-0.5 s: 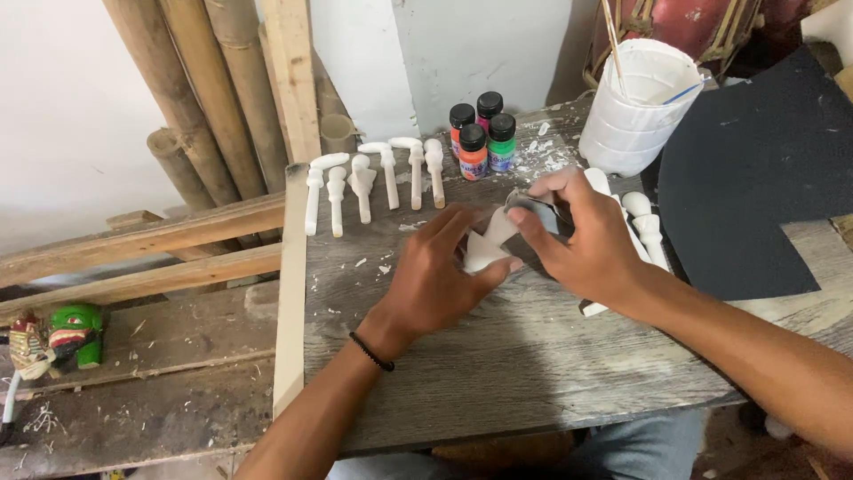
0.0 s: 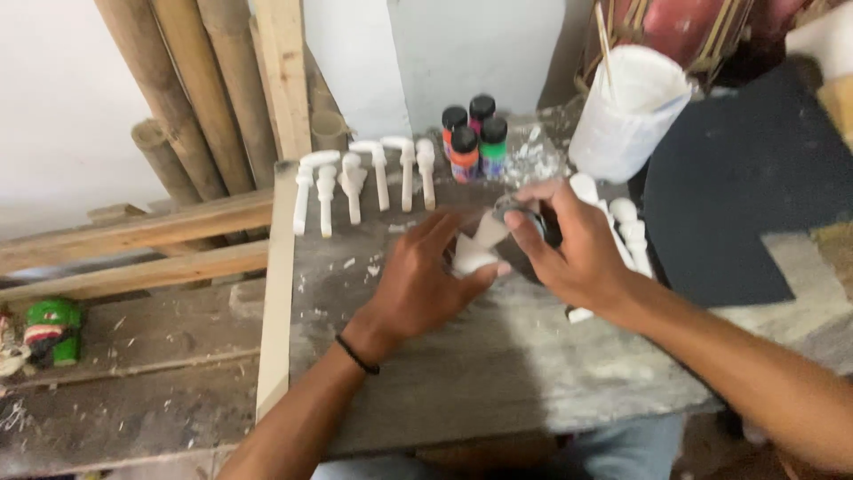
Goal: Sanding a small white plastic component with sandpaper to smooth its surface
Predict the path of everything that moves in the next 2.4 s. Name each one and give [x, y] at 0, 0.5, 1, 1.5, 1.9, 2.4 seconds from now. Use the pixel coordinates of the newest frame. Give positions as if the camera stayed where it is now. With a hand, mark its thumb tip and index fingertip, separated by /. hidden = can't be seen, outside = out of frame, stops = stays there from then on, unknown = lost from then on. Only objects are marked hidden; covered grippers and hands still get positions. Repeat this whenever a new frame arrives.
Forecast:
small white plastic component: [478, 247] [481, 243] [481, 248] [467, 251] [471, 234] [469, 226]
folded piece of sandpaper: [524, 216] [530, 202] [526, 220] [511, 230] [508, 203] [501, 202]
left hand: [500, 259]/[485, 212] [500, 262]/[492, 210] [500, 266]/[492, 216] [493, 260]/[475, 226] [491, 245]/[477, 204] [490, 233]/[474, 194]
right hand: [511, 215]/[523, 199] [533, 200]/[529, 185] [522, 213]/[498, 201] [487, 227]/[484, 214] [503, 197]/[492, 183] [502, 202]/[490, 180]

